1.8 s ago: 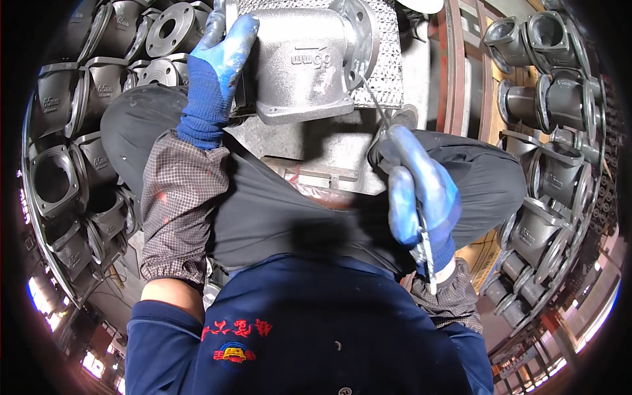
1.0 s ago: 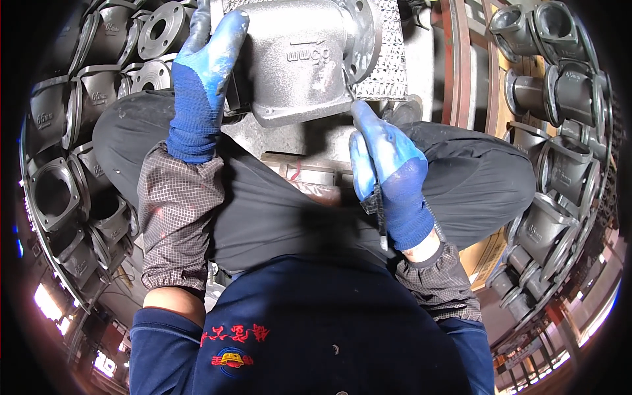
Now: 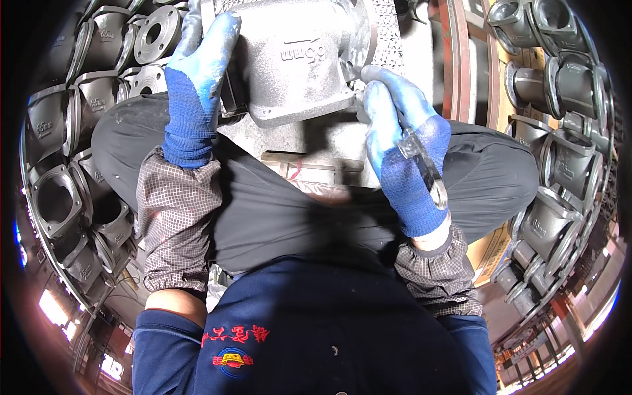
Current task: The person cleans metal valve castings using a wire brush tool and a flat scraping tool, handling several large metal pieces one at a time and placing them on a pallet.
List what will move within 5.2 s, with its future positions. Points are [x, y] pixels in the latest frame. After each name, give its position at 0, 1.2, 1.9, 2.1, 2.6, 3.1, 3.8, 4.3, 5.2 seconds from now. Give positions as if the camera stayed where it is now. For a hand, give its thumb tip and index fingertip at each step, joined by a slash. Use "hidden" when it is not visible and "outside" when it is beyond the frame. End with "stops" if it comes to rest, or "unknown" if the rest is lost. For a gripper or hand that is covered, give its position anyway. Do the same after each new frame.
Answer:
long flat metal scraping tool: [403, 133] [481, 36] [468, 33] [469, 33] [490, 110] [402, 151] [362, 160] [389, 147] [377, 154]
left hand: [230, 45]/[240, 17] [233, 44]/[223, 11] [228, 51]/[208, 29] [228, 47]/[209, 31] [229, 40]/[225, 19] [234, 51]/[239, 24] [233, 50]/[242, 22] [225, 50]/[228, 18] [222, 45]/[222, 20]
right hand: [374, 98]/[373, 77] [479, 19]/[472, 12] [457, 17]/[451, 9] [459, 14]/[452, 6] [517, 106]/[487, 65] [383, 127]/[379, 100] [360, 138]/[348, 108] [378, 113]/[370, 90] [371, 125]/[358, 97]

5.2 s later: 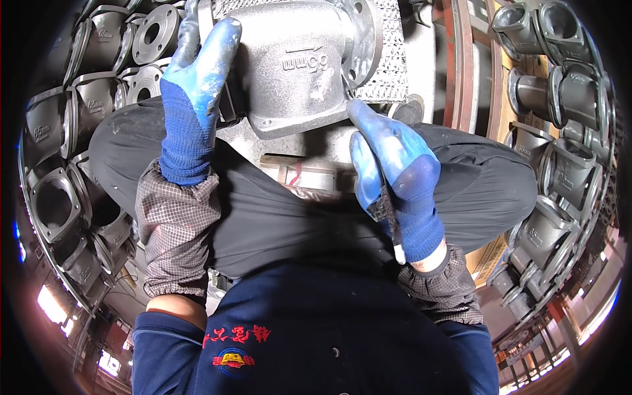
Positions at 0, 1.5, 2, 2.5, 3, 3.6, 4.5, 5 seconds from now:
long flat metal scraping tool: [377, 168] [378, 169] [376, 175] [377, 172] [369, 177] [368, 176] [360, 184] [388, 166]
left hand: [220, 51]/[221, 24] [231, 53]/[237, 24] [230, 59]/[234, 21] [229, 60]/[241, 29] [225, 59]/[239, 27] [227, 59]/[242, 29] [225, 55]/[233, 23] [222, 56]/[231, 24]
right hand: [372, 138]/[360, 110] [370, 134]/[364, 104] [367, 140]/[357, 108] [363, 143]/[355, 113] [366, 145]/[358, 112] [361, 152]/[355, 123] [357, 153]/[350, 127] [373, 131]/[362, 104]

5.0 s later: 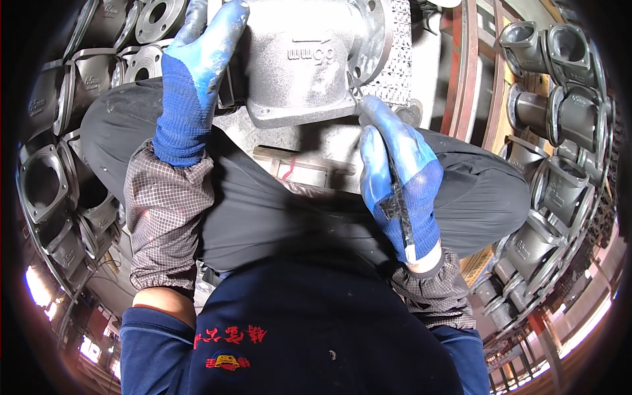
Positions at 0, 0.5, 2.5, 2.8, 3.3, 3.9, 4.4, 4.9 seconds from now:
long flat metal scraping tool: [391, 168] [503, 181] [437, 74] [402, 53] [437, 93] [420, 151] [511, 120] [534, 116]
left hand: [230, 38]/[244, 7] [220, 18]/outside [409, 170]/[396, 187] [360, 149]/[358, 165] [322, 134]/[335, 139] [341, 170]/[318, 165] [340, 162]/[310, 159] [297, 99]/[294, 111]
right hand: [379, 131]/[371, 103] [495, 116]/[502, 74] [430, 52]/[437, 11] [486, 82]/[489, 55] [465, 48]/[411, 63] [363, 79]/[366, 59] [441, 43]/[425, 39] [530, 70]/[472, 59]

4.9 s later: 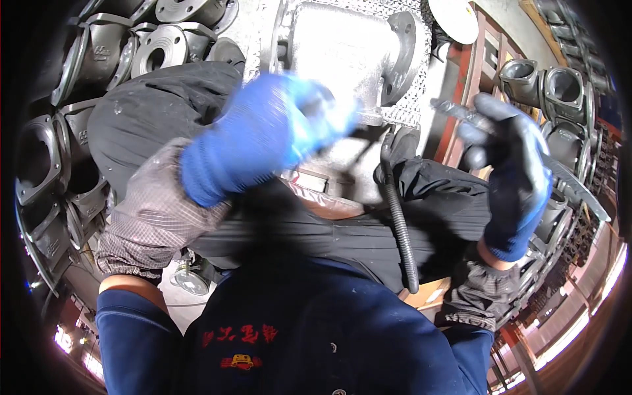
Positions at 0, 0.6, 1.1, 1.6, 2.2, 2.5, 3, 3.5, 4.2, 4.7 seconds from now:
grey flanged metal valve casting: [341, 57] [333, 60] [355, 72] [389, 65] [422, 84] [402, 93] [339, 89] [336, 87] [369, 61] [417, 95]
long flat metal scraping tool: [528, 153] [441, 88] [442, 86] [454, 88] [501, 94] [478, 91] [467, 80] [457, 85] [483, 104] [496, 114]
left hand: [344, 115]/[332, 124] outside [314, 14]/outside [412, 23]/outside [412, 119]/[468, 112] [398, 91]/[436, 69] outside/[310, 13] [283, 21]/[290, 0] [332, 19]/outside [423, 47]/[407, 34]
right hand: [531, 120]/[488, 103] [432, 69]/[414, 68] [428, 84]/[412, 84] [436, 79]/[428, 83] [491, 81]/[469, 78] [471, 86]/[450, 93] [454, 75]/[421, 77] [431, 89]/[416, 79] [430, 53]/[411, 49] [484, 110]/[471, 113]

